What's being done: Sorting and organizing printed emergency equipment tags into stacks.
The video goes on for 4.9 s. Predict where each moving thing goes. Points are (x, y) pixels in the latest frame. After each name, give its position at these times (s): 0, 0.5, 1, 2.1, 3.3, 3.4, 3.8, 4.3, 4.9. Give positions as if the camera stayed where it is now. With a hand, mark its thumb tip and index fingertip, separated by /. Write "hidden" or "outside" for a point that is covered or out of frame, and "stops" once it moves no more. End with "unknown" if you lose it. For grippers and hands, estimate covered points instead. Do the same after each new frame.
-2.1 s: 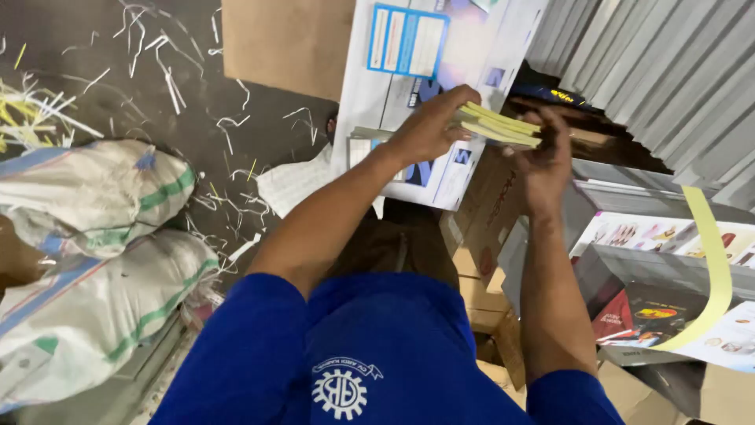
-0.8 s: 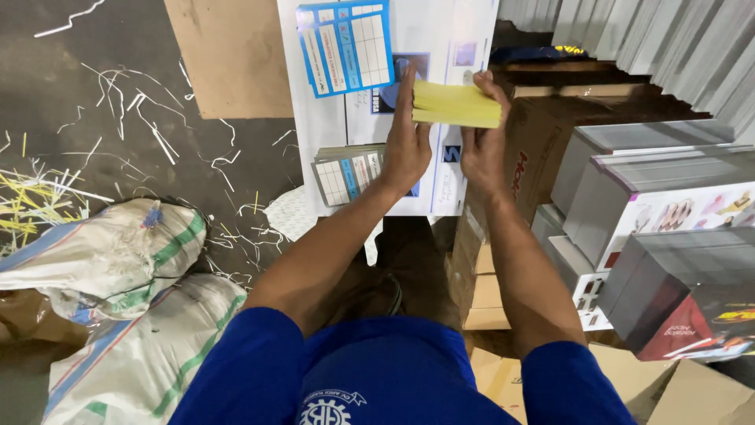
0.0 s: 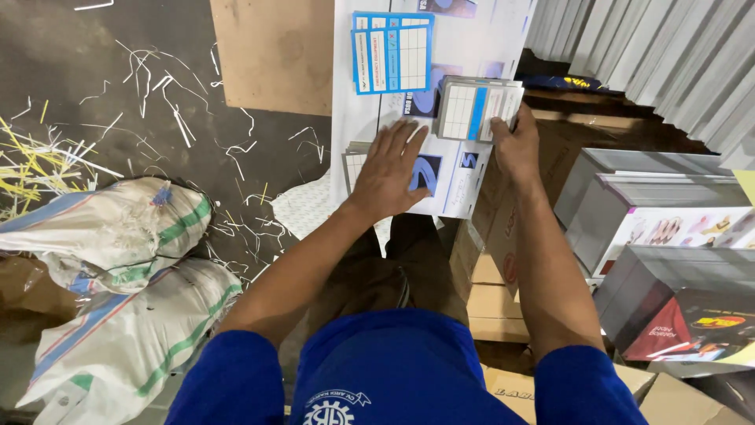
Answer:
blue-bordered tag stack: (393, 54) (393, 54) (405, 50) (388, 25) (389, 46) stops
left hand: (434, 186)/(423, 124) (407, 134)/(396, 44) (382, 82)/(405, 8) (365, 59)/outside (353, 59)/(342, 40) (352, 52)/(341, 32) outside outside outside
right hand: (494, 121)/(506, 101) (493, 121)/(509, 107) (491, 124)/(510, 106) (426, 17)/(437, 22) (418, 57)/(434, 40) (430, 43)/(445, 30) outside outside outside

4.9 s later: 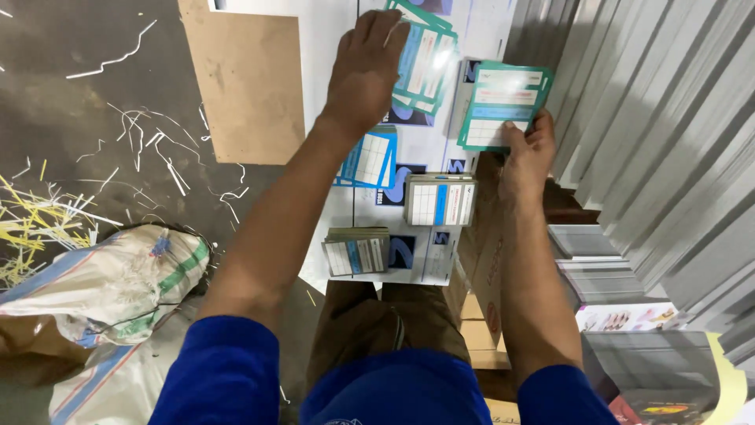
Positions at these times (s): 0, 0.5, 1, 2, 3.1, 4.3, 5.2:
green-bordered tag bundle: (505, 106) (499, 113) (507, 118) (473, 116) (510, 113) (472, 124) (484, 118)
left hand: (387, 65)/(403, 25) (388, 54)/(406, 17) (388, 99)/(392, 43) (434, 125)/(433, 108) (421, 97)/(375, 30) (420, 118)/(429, 108) (371, 87)/(358, 74)
right hand: (507, 123)/(517, 103) (503, 129)/(516, 111) (511, 135)/(523, 117) (478, 138)/(485, 122) (513, 133)/(523, 116) (485, 142)/(492, 115) (494, 138)/(495, 118)

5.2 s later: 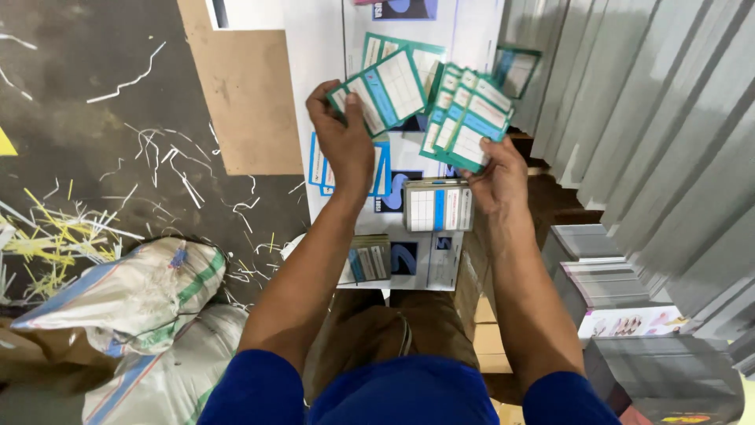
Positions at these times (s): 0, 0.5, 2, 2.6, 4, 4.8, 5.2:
green-bordered tag bundle: (472, 118) (455, 107) (335, 165) hidden (261, 312) (244, 325) (253, 314)
second green-bordered tag bundle: (401, 57) (401, 57) (401, 57) (401, 57) (401, 57) (387, 94) (389, 92)
left hand: (353, 94)/(340, 82) (347, 71)/(326, 27) (337, 178)/(331, 151) (301, 190)/(316, 194) (264, 316)/(263, 287) (245, 330)/(244, 304) (255, 318)/(258, 292)
right hand: (483, 138)/(483, 118) (467, 131)/(485, 109) (493, 117)/(491, 103) (443, 118)/(444, 110) (390, 115)/(362, 110) (399, 127)/(388, 48) (394, 133)/(406, 63)

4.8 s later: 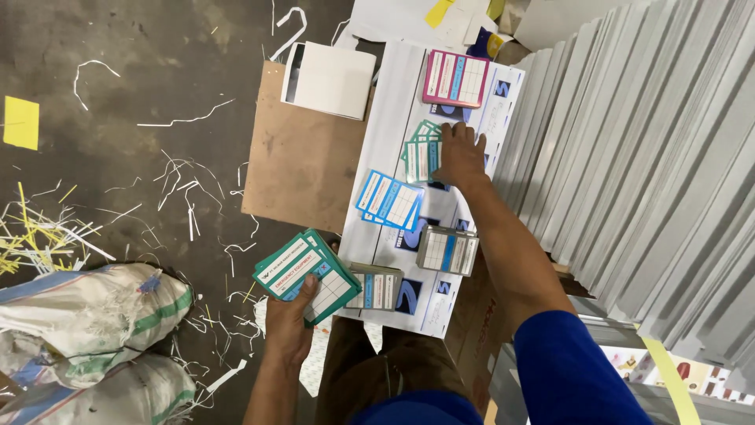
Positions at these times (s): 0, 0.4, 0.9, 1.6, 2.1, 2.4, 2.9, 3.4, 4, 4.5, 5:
green-bordered tag bundle: (308, 277) (315, 273) (318, 269) (326, 263) (339, 256) (340, 246) (322, 239) (321, 241) (388, 215) (381, 218) (384, 226)
second green-bordered tag bundle: (429, 156) (430, 156) (431, 156) (443, 152) (434, 157) (431, 156) (429, 158) (437, 144) (438, 184) (416, 216) (431, 218)
left hand: (312, 278)/(309, 263) (321, 272)/(319, 259) (325, 267)/(323, 255) (333, 262)/(330, 250) (347, 254)/(343, 244) (347, 245)/(343, 236) (329, 237)/(320, 228) (328, 240)/(323, 232) (394, 218)/(393, 204) (383, 225)/(394, 207) (389, 234)/(400, 215)
right hand: (439, 175)/(445, 123) (434, 179)/(453, 136) (434, 178)/(457, 133) (446, 173)/(468, 144) (443, 174)/(458, 137) (440, 175)/(456, 148) (438, 170)/(448, 137) (454, 160)/(459, 146) (439, 195)/(449, 174) (441, 225)/(436, 196) (461, 225)/(470, 187)

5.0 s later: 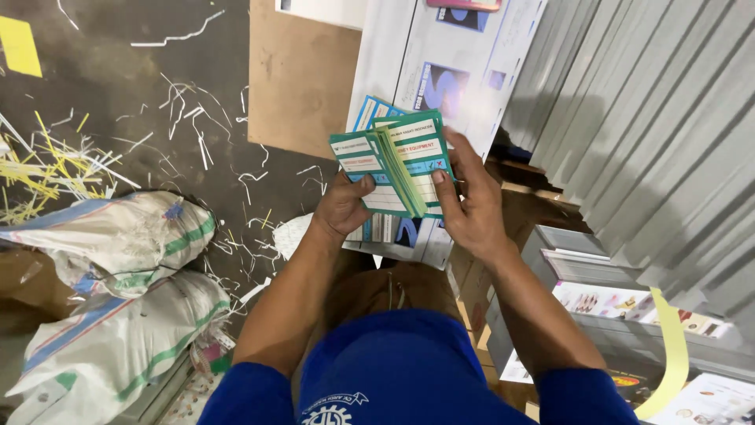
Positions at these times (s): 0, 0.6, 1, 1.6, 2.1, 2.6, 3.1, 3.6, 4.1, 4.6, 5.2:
green-bordered tag bundle: (366, 169) (375, 291) (340, 351) (315, 354) (315, 349) (334, 317) (334, 313) (369, 343) (388, 353) (440, 339) (483, 318)
left hand: (369, 178)/(384, 156) (334, 281)/(378, 248) (253, 302)/(353, 291) (207, 306)/(330, 301) (214, 309)/(332, 300) (296, 334)/(349, 288) (269, 308)/(330, 282) (292, 324)/(351, 301) (332, 343)/(387, 330) (364, 334)/(403, 319) (422, 308)/(445, 290)
right hand: (439, 172)/(453, 127) (392, 351)/(390, 326) (347, 407)/(355, 375) (346, 381)/(347, 367) (347, 379)/(350, 360) (418, 346)/(403, 315) (442, 348)/(470, 289) (411, 358)/(446, 312) (428, 365)/(456, 317) (455, 359)/(477, 316) (502, 341)/(511, 317)

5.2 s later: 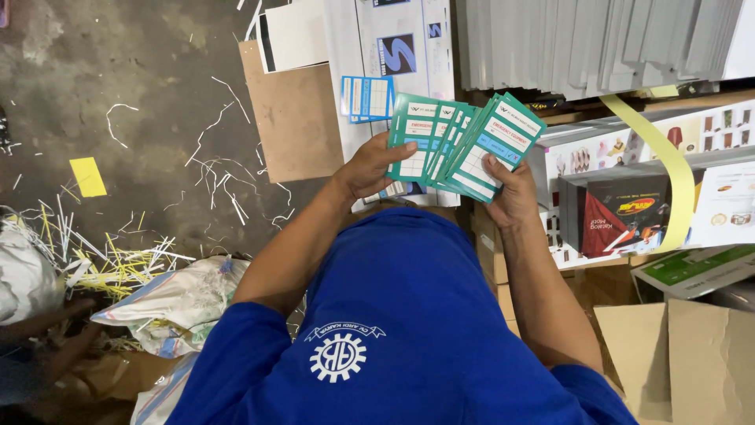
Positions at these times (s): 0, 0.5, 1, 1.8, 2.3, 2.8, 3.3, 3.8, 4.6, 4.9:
green-bordered tag bundle: (465, 144) (462, 142) (462, 144) (441, 152) (405, 86) (382, 19) (393, 16) (394, 21) (398, 10) (402, 29)
left hand: (413, 145)/(430, 137) (388, 128)/(413, 128) (406, 145)/(414, 132) (422, 149)/(424, 131) (402, 104)/(367, 48) (378, 38)/(367, 8) (384, 34)/outside (378, 31)/outside (382, 22)/outside (390, 34)/outside
right hand: (488, 159)/(489, 142) (483, 158)/(485, 136) (489, 162)/(492, 141) (445, 166)/(448, 143) (416, 116)/(425, 75) (393, 35)/(386, 1) (399, 22)/outside (401, 39)/(410, 10) (404, 24)/outside (409, 44)/(407, 11)

